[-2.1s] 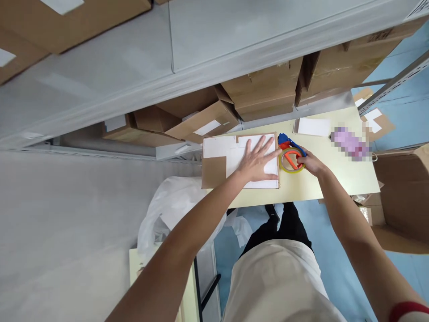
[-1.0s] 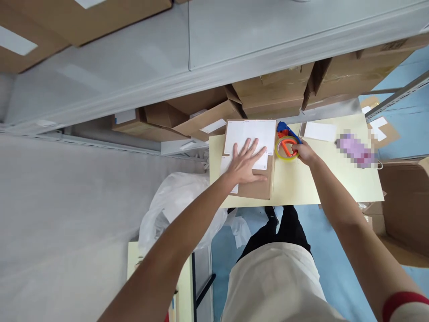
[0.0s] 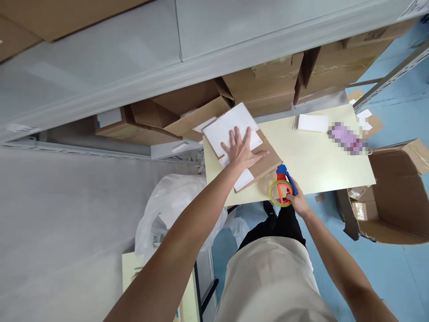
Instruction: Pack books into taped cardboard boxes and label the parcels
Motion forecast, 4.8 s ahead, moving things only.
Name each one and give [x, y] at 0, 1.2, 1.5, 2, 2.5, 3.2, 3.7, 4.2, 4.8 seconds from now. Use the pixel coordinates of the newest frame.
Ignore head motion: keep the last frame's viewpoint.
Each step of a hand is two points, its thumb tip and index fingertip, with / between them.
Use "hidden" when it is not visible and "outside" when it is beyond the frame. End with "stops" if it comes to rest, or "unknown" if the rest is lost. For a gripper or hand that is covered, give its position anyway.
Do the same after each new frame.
taped cardboard box with white labels: [242, 146] [235, 145] [235, 143] [235, 147] [235, 147] [235, 147] [235, 147] [239, 148] [249, 172]
orange and blue tape dispenser: [282, 187] [282, 202] [264, 194] [272, 195] [273, 192] outside outside stops
left hand: [265, 154]/[248, 127] [270, 165]/[261, 138] [270, 160]/[261, 135] [260, 227]/[255, 201] [257, 206]/[253, 180] outside [213, 73]/[200, 59] unknown
right hand: [286, 194]/[288, 175] [286, 203]/[280, 181] [272, 201]/[265, 183] [283, 218]/[279, 206] [279, 224]/[284, 217] outside [282, 80]/[294, 43] [267, 173]/[265, 158] [288, 165]/[289, 155]

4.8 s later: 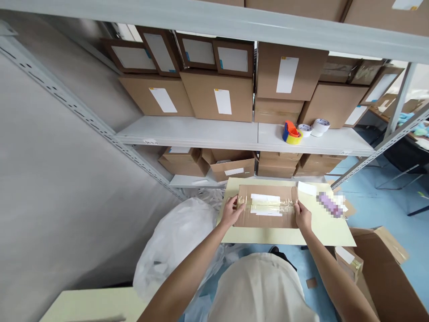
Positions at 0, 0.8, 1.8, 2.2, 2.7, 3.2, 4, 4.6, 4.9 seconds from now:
white adhesive label: hidden hidden [304, 185] [304, 186] [305, 184] [305, 183] [306, 179] [303, 178] [294, 174]
left hand: [244, 204]/[241, 197] [250, 199]/[244, 191] [296, 182]/[292, 181] [297, 187]/[296, 188] [301, 179]/[298, 181] [298, 182]/[298, 182] [305, 185]/[306, 182] [301, 177]/[301, 177] [290, 173]/[288, 169]
right hand: [296, 202]/[294, 200] [294, 201]/[293, 201] [299, 191]/[297, 184] [300, 191]/[296, 188] [302, 186]/[299, 189] [306, 186]/[304, 189] [310, 183]/[306, 183] [304, 180]/[305, 173] [303, 180]/[301, 182]

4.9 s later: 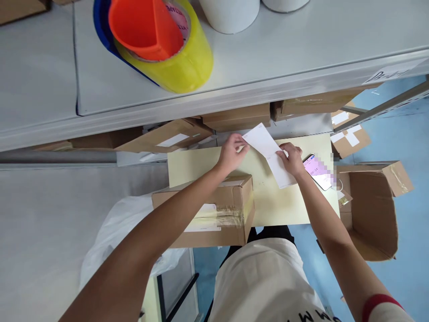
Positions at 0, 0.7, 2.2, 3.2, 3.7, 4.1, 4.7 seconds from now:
white adhesive label: [261, 140] [257, 147] [260, 153] outside outside outside [108, 315]
left hand: [249, 147]/[245, 137] [268, 149]/[269, 154] [261, 141]/[261, 141] outside outside outside outside
right hand: [277, 151]/[276, 151] [278, 147]/[277, 150] [272, 155]/[278, 130] outside outside outside outside

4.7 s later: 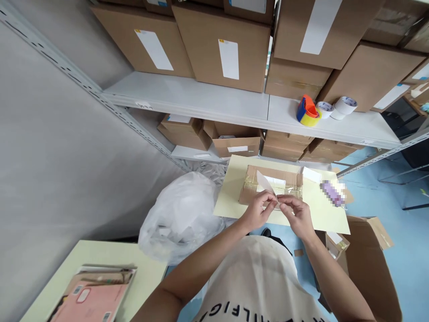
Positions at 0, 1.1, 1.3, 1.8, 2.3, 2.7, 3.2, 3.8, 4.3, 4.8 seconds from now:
white adhesive label: [266, 185] [281, 175] [277, 169] [263, 165] [271, 172] [280, 172] [272, 185] stops
label backing paper: hidden [236, 172] [210, 158] hidden hidden hidden hidden hidden hidden hidden
left hand: [278, 200]/[275, 207] [221, 174]/[220, 175] [202, 164]/[203, 164] [256, 185]/[253, 178] [258, 173]/[258, 177] [267, 167]/[263, 173] [261, 183]/[255, 177] [257, 186]/[253, 180] [255, 187]/[254, 181] [260, 191]/[265, 178]
right hand: [278, 204]/[275, 202] [299, 180]/[299, 186] [290, 177]/[290, 183] [270, 174]/[271, 180] [273, 180]/[271, 177] [294, 176]/[291, 175] [283, 184]/[281, 187] [280, 190]/[278, 190] [286, 192]/[283, 191] [282, 192]/[280, 181]

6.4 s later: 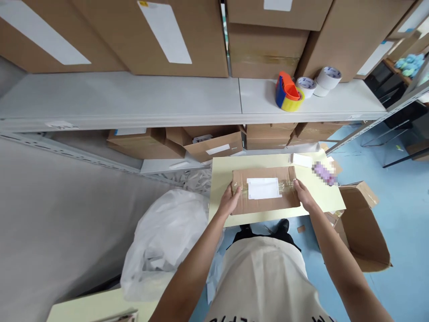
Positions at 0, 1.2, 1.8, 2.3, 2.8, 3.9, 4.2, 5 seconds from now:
taped cardboard box with white labels: [265, 190] [359, 238] [342, 232] stops
left hand: [239, 186]/[236, 180] [398, 224]/[387, 213] [333, 213]/[325, 206] [267, 261]/[261, 250] outside/[204, 321] outside outside outside
right hand: [294, 180]/[290, 177] [415, 268]/[424, 274] [366, 216]/[360, 209] [288, 236]/[281, 226] [218, 311]/[218, 292] outside outside outside

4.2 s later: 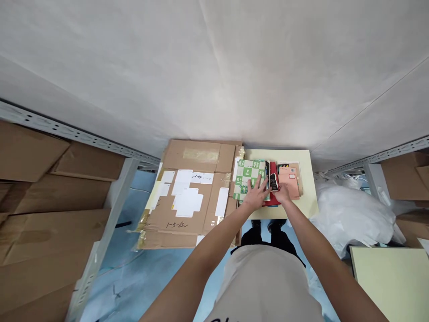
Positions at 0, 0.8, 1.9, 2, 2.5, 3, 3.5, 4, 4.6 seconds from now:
red book: [273, 182] [272, 183] [282, 189] [279, 187] [312, 221] [414, 316] outside outside outside
left hand: [263, 203]/[273, 189] [263, 202]/[272, 189] [282, 195]/[282, 183] [281, 197]/[280, 183] [300, 220]/[301, 209] [404, 299]/[397, 283] outside outside/[422, 319] outside
right hand: [272, 192]/[272, 188] [269, 189]/[270, 186] [287, 200]/[292, 192] [279, 206]/[282, 194] [332, 231]/[344, 218] outside outside outside outside

